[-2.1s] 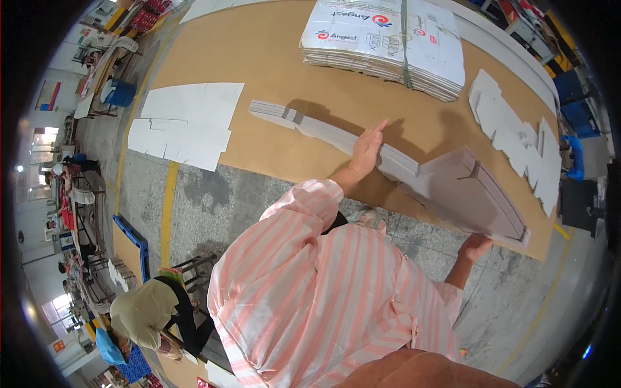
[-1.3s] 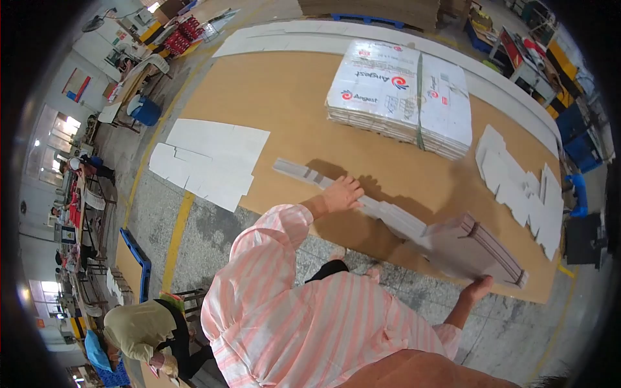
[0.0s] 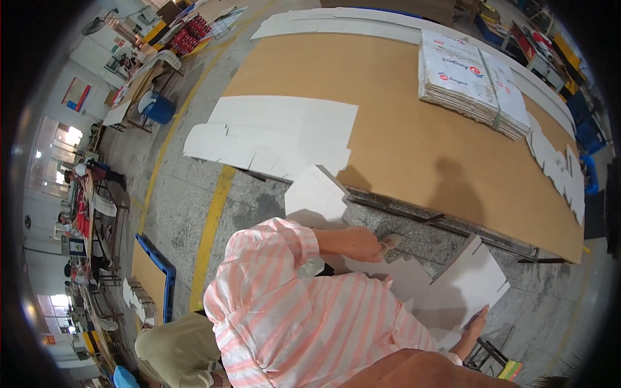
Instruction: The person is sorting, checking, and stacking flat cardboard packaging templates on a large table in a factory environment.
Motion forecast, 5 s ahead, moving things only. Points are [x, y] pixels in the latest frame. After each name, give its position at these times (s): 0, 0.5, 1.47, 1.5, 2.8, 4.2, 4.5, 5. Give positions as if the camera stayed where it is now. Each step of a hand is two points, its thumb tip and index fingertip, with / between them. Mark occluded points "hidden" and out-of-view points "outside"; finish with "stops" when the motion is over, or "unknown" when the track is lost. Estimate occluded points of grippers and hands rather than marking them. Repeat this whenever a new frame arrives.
stack of white die-cut cardboard templates: [406, 279] [350, 242] [278, 155] [278, 155] [287, 157] [247, 153] [257, 158] [262, 143]
left hand: [378, 261]/[368, 253] [305, 233]/[297, 227] [247, 144]/[244, 148] [247, 144]/[244, 148] [261, 147]/[259, 151] [210, 145]/[217, 145] [215, 144]/[224, 146] [223, 137]/[224, 131]
right hand: [488, 306]/[477, 317] [464, 234]/[457, 239] [372, 134]/[371, 147] [372, 133]/[371, 147] [375, 137]/[388, 144] [228, 131]/[232, 131] [246, 127]/[251, 122] unknown

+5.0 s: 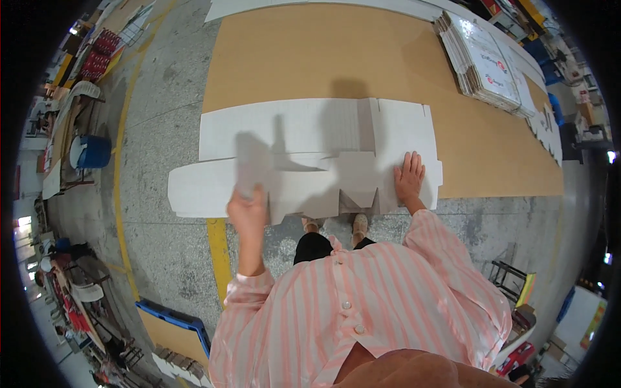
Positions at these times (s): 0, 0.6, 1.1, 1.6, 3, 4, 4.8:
stack of white die-cut cardboard templates: [335, 184] [348, 186] [346, 182] [350, 171] [374, 181] [359, 182] [354, 183]
left hand: [264, 192]/[253, 180] [246, 195]/[243, 181] [254, 187]/[243, 180] [376, 190]/[369, 166] [415, 199]/[418, 180] [294, 189]/[282, 184] [309, 193]/[297, 184]

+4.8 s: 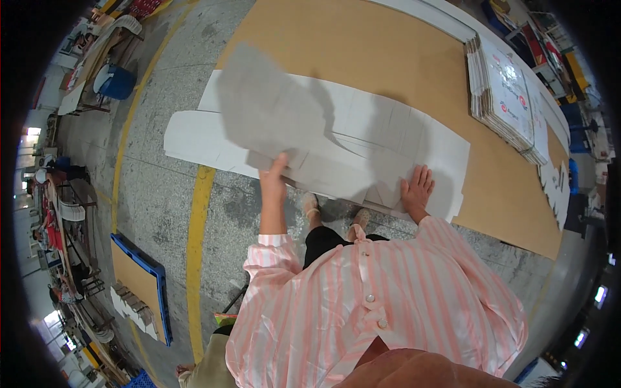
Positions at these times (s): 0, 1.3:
right hand: [403, 182]/[420, 167] [415, 186]/[431, 172]

